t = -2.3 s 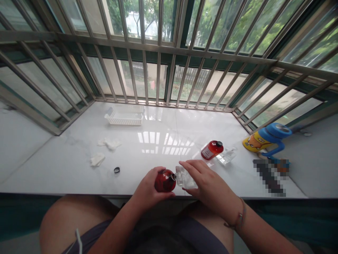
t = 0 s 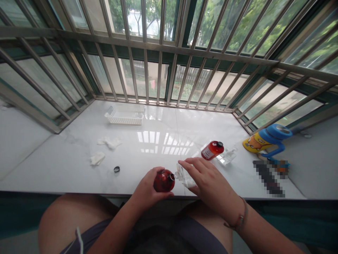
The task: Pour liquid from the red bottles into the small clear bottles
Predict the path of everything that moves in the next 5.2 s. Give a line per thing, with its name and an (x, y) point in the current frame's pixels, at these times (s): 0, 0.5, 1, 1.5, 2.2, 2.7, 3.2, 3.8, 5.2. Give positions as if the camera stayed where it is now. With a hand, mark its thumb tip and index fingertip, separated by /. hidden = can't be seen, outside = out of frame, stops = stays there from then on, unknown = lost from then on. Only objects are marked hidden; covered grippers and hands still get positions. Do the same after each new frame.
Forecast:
small clear square bottle: (185, 176) (185, 176) (185, 175) (186, 174) (186, 173) (185, 173) (185, 172) (184, 171) (180, 167)
right hand: (195, 182)/(179, 164) (195, 181)/(179, 163) (195, 179)/(179, 163) (194, 176)/(178, 163) (192, 173)/(178, 162) (191, 172)/(177, 163) (191, 172)/(176, 163) (190, 172)/(175, 163) (184, 173)/(171, 167)

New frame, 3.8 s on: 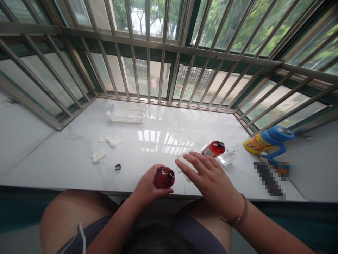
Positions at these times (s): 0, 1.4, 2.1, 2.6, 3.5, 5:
small clear square bottle: (185, 170) (182, 166) (180, 164) (179, 163) (177, 159) (179, 163)
right hand: (191, 172)/(177, 162) (185, 172)/(173, 165) (184, 172)/(171, 165) (184, 171)/(170, 165) (183, 169)/(169, 163) (185, 165)/(172, 155)

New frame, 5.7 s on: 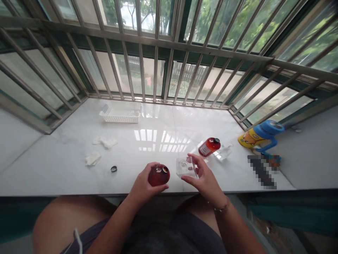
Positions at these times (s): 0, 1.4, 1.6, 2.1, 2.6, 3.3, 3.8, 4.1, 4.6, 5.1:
large dark red bottle: (158, 176) (169, 175) (169, 174) (171, 173) (172, 173) stops
left hand: (166, 186)/(159, 165) (177, 188)/(168, 164) (178, 186)/(169, 163) (180, 186)/(170, 163) (182, 186)/(172, 163) (184, 188)/(173, 162) stops
right hand: (184, 174)/(188, 155) (191, 174)/(181, 158) (192, 172)/(180, 156) (192, 168)/(176, 156) (193, 164)/(174, 158) (190, 162)/(172, 160) (189, 163)/(172, 162) (188, 164)/(173, 163) (185, 167)/(173, 164) (185, 166)/(175, 166)

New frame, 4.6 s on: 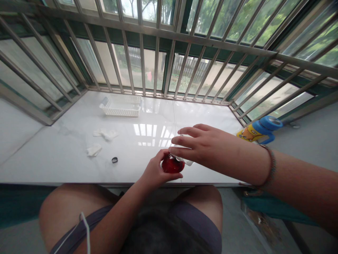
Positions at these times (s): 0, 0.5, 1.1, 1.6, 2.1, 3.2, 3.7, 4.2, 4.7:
large dark red bottle: (173, 164) (173, 164) (172, 163) (156, 162) (152, 159) (158, 153) stops
small clear square bottle: (185, 156) (186, 156) (184, 154) (182, 155) (176, 140) (176, 138) stops
black bottle cap: (115, 160) (115, 160) (115, 160) (115, 160) (115, 160) (115, 160) (119, 159) (144, 160) (161, 158)
left hand: (182, 176)/(172, 153) (183, 176)/(173, 153) (181, 175)/(171, 153) (162, 172)/(153, 153) (159, 166)/(148, 151) (119, 160)/(112, 154) (121, 159)/(119, 156) (141, 158)/(137, 157) (150, 158)/(151, 159)
right hand: (183, 156)/(172, 154) (183, 156)/(174, 156) (186, 152)/(171, 149) (183, 161)/(184, 146) (173, 144)/(180, 134) (176, 180)/(173, 174) (174, 182)/(170, 177) (163, 182)/(164, 173) (160, 164)/(161, 157)

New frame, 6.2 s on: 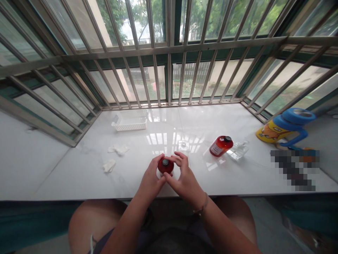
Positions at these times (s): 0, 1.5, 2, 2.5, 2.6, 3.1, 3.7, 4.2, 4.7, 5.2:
large dark red bottle: (166, 167) (174, 172) (205, 170) (244, 165) (246, 165) (248, 165) stops
small clear square bottle: (183, 147) (183, 147) (183, 147) (183, 147) (183, 147) (183, 147) (182, 154) (177, 166) (175, 176) (173, 181)
black bottle cap: (166, 163) (175, 168) (214, 166) (259, 160) stops
white pump head: (117, 149) (117, 149) (117, 149) (119, 149) (120, 149) (133, 149) (168, 161) (171, 165) (172, 174) (173, 180)
left hand: (169, 173)/(163, 155) (175, 179)/(170, 163) (144, 158)/(138, 151) (124, 152)/(116, 148) (123, 152)/(118, 147) (135, 153)/(131, 147) (163, 163)/(161, 160) (168, 166)/(166, 165) (173, 178)/(172, 171) (160, 179)/(156, 168)
right hand: (168, 173)/(174, 155) (177, 172)/(182, 165) (213, 170)/(227, 163) (254, 162)/(273, 155) (258, 163)/(277, 155) (220, 172)/(225, 163) (178, 159)/(182, 146) (177, 174)/(178, 158) (175, 184)/(176, 167) (174, 193)/(177, 172)

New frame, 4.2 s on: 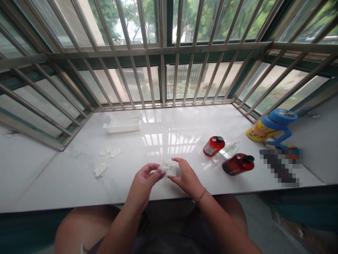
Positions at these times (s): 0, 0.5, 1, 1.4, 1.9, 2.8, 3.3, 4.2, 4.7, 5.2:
red bottle with white label: (214, 146) (214, 146) (214, 146) (214, 146) (214, 146) (214, 146) (214, 146) (214, 139) (158, 144) (150, 152)
small clear square bottle: (171, 168) (168, 178) (167, 184) (165, 187) (164, 192) (157, 204) (158, 225) (138, 192) (136, 192) (139, 189)
white pump head: (163, 169) (164, 177) (165, 183) (164, 187) (162, 192) (155, 205) (154, 230) (134, 190) (132, 189) (135, 187)
left hand: (161, 169)/(160, 167) (167, 181)/(165, 173) (153, 183)/(149, 171) (145, 177)/(141, 166) (140, 173)/(132, 164) (161, 214)/(158, 199) (160, 250)/(163, 230) (138, 190)/(139, 183) (137, 188)/(136, 182) (140, 187)/(139, 182)
right hand: (171, 176)/(172, 160) (169, 187)/(169, 169) (168, 196)/(171, 175) (166, 201)/(169, 177) (166, 206)/(168, 180) (159, 218)/(161, 189) (158, 253)/(152, 207) (202, 142)/(207, 134) (157, 153)/(153, 144) (190, 145)/(203, 135)

